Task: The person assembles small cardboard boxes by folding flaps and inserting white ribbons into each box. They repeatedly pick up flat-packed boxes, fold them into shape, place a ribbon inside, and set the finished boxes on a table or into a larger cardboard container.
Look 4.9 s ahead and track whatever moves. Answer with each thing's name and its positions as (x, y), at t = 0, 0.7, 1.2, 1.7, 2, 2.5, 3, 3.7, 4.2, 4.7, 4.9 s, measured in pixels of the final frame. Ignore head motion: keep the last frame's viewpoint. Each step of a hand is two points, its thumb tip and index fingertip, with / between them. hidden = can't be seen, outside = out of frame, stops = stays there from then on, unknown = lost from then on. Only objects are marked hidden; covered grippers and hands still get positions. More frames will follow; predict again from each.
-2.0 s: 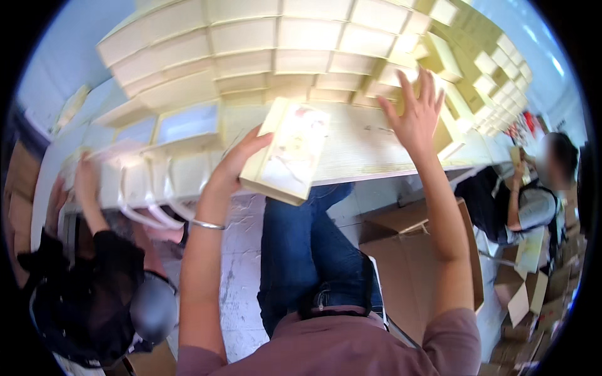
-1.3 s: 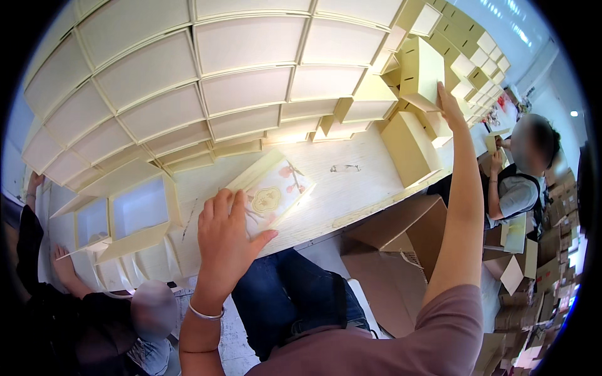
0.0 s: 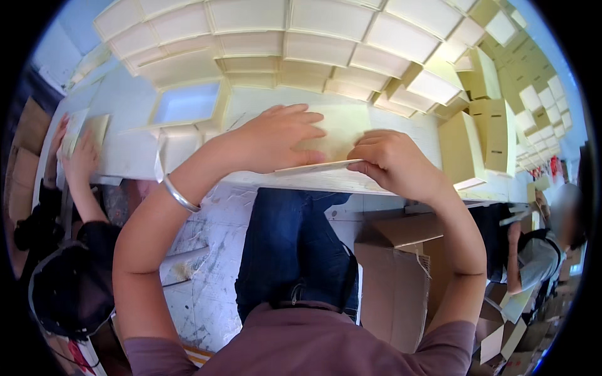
cream gift box with floral lid: (325, 141) (289, 157) (287, 130) (315, 131) stops
cream gift box with slots: (494, 136) (494, 136) (494, 136) (426, 318) (416, 316) (394, 314) (387, 296) (447, 281) (512, 205) (528, 56) hidden
large open brown carton: (400, 277) (433, 271) (420, 295) (420, 295) (422, 303) (423, 297) (421, 295) (450, 279) (428, 252) stops
left hand: (313, 156)/(322, 127) (291, 140)/(315, 119) (330, 122)/(343, 114) (443, 257)/(451, 230) (384, 279)/(399, 279) (391, 284)/(397, 278) (400, 284)/(405, 278) (399, 285)/(401, 281) (415, 294)/(434, 285) (278, 250)/(276, 242) (244, 234)/(243, 229)
right hand: (352, 172)/(356, 166) (472, 231)/(480, 233) (415, 294)/(426, 297) (383, 306)/(390, 312) (376, 314)/(381, 321) (362, 302)/(362, 305) (353, 303)/(356, 299) (389, 294)/(395, 290) (490, 251)/(510, 239) (529, 55)/(540, 48) unknown

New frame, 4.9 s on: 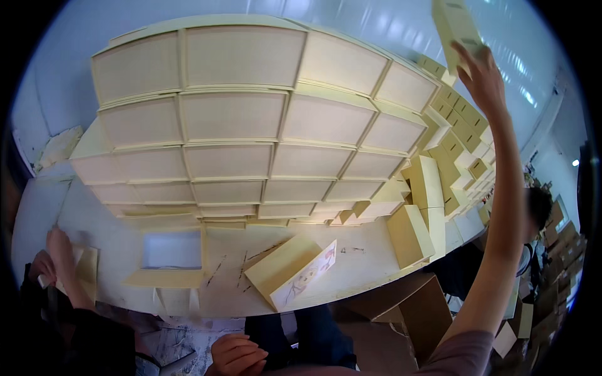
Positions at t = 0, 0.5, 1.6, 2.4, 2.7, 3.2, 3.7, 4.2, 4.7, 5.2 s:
cream gift box with floral lid: (292, 272) (292, 272) (312, 292) (307, 281) (310, 291) (310, 291) (310, 291) (310, 291) (312, 276) (311, 278)
white satin ribbon: hidden hidden (306, 287) (290, 286) (317, 273) (371, 185) (348, 253) (360, 269) (359, 266) (354, 272)
left hand: (265, 358)/(264, 356) (270, 341)/(268, 334) (293, 280)/(282, 264) (298, 227)/(287, 215) (320, 255)/(309, 220) (284, 229)/(286, 243) (341, 254)/(337, 267) (276, 286)/(269, 269) (292, 314)/(277, 303) (288, 308)/(280, 302)

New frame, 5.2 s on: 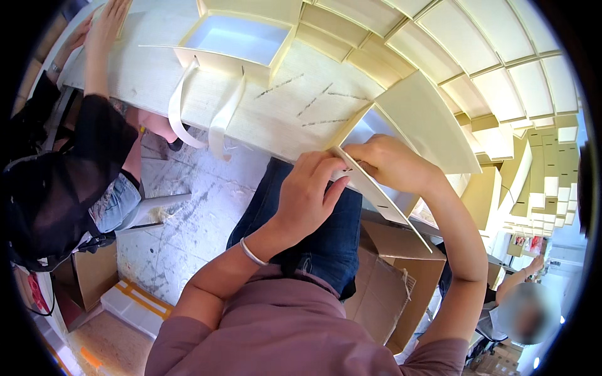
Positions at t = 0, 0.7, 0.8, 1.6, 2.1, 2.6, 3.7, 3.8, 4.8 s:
cream gift box with floral lid: (395, 158) (403, 160) (403, 160) (403, 160) (395, 163) (365, 153) stops
white satin ribbon: (453, 183) (405, 171) (406, 173) (435, 224) (417, 208) (388, 227) (379, 223) stops
left hand: (343, 179)/(342, 165) (191, 149)/(196, 148) (174, 149)/(179, 146) (302, 225)/(298, 204) (356, 210)/(378, 205) (313, 209)/(326, 201) (306, 211)/(319, 202) (306, 211)/(319, 202) (314, 210)/(326, 203)
right hand: (362, 168)/(346, 161) (484, 205)/(483, 194) (492, 212)/(497, 205) (467, 193)/(448, 181) (389, 190)/(382, 189) (374, 197)/(373, 194) (378, 191)/(375, 192) stops

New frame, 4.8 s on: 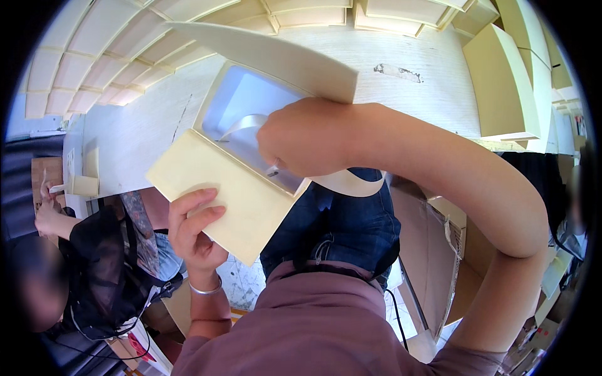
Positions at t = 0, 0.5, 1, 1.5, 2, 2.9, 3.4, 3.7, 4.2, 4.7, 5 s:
cream gift box with floral lid: (256, 132) (257, 131) (255, 132) (275, 101) (272, 101) (116, 158) (104, 138) stops
white satin ribbon: (348, 185) (348, 189) (342, 192) (289, 143) (305, 152) (167, 213) (121, 195) stops
cream gift box with floral lid: (500, 85) (500, 85) (500, 85) (500, 85) (500, 85) (500, 85) (500, 85) (496, 79) (409, 140) (256, 137) (267, 125)
left hand: (228, 216)/(220, 209) (230, 218)/(221, 213) (228, 205)/(173, 204) (264, 187)/(258, 189) (291, 199)/(251, 161) (193, 232)/(188, 226) (171, 219)/(156, 213) (303, 177)/(302, 162) (277, 271)/(237, 114) (172, 141)/(183, 116) (224, 127)/(223, 91)
right hand: (295, 155)/(299, 156) (302, 154)/(298, 156) (284, 168)/(282, 169) (291, 165)/(288, 162) (364, 148)/(365, 73) (153, 167)/(150, 165) (445, 95)/(500, 77) (494, 116)/(523, 104) (495, 139)/(461, 121) (288, 134)/(293, 54) (310, 175)/(289, 113)

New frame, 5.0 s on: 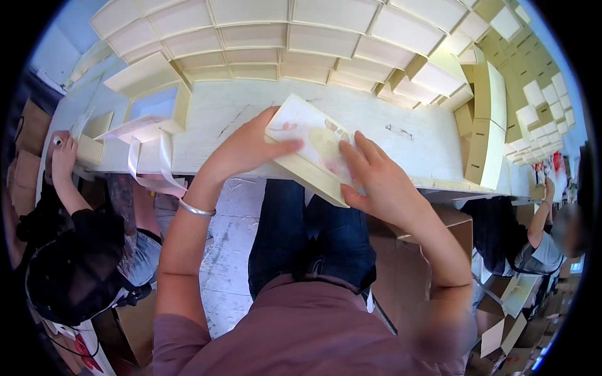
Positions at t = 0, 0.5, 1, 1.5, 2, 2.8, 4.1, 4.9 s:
cream gift box with floral lid: (315, 148) (337, 148) (345, 163) (327, 152) (349, 146) (339, 149) (347, 170) (377, 131)
white satin ribbon: hidden hidden hidden (326, 152) (314, 149) hidden (383, 216) (375, 140)
left hand: (297, 137)/(290, 112) (327, 136)/(319, 97) (313, 202)/(330, 147) (286, 84)/(289, 89) (349, 86)/(341, 83) (291, 192)/(298, 177) (301, 182)/(289, 156) (187, 217)/(176, 210)
right hand: (347, 186)/(348, 140) (381, 170)/(369, 155) (352, 198)/(332, 187) (324, 236)/(295, 226) (326, 161)/(312, 155) unknown

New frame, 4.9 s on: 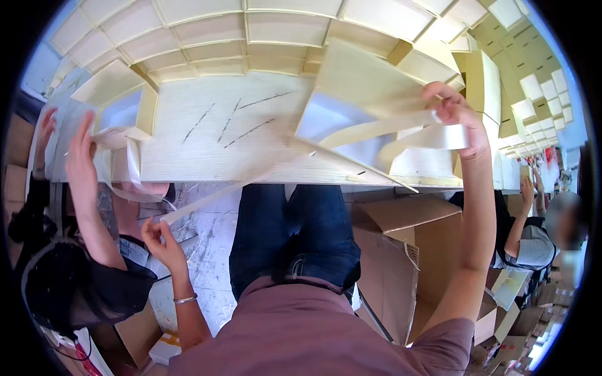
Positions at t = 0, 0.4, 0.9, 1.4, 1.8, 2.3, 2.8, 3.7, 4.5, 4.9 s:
cream gift box with floral lid: (353, 122) (353, 122) (353, 122) (300, 137) (283, 138) (266, 133) (259, 132) (269, 134) (268, 125) (268, 125)
white satin ribbon: (353, 134) (332, 152) (357, 148) (374, 166) (390, 161) (384, 180) (269, 146) (319, 212) (278, 171) (234, 182)
left hand: (162, 221)/(151, 215) (170, 216)/(162, 210) (297, 211)/(280, 189) (228, 124)/(245, 121) (205, 127)/(221, 126) (193, 129)/(215, 111) (229, 194)/(230, 201) (218, 202)/(217, 205) (209, 188)/(207, 186) (224, 223)/(197, 198)
right hand: (441, 112)/(424, 91) (451, 115)/(440, 100) (403, 179)/(406, 155) (438, 211)/(429, 193) (502, 177)/(491, 161) (512, 160)/(488, 151) (294, 175)/(287, 169) (283, 169)/(281, 169) (277, 157)/(272, 140) (286, 228)/(290, 163)

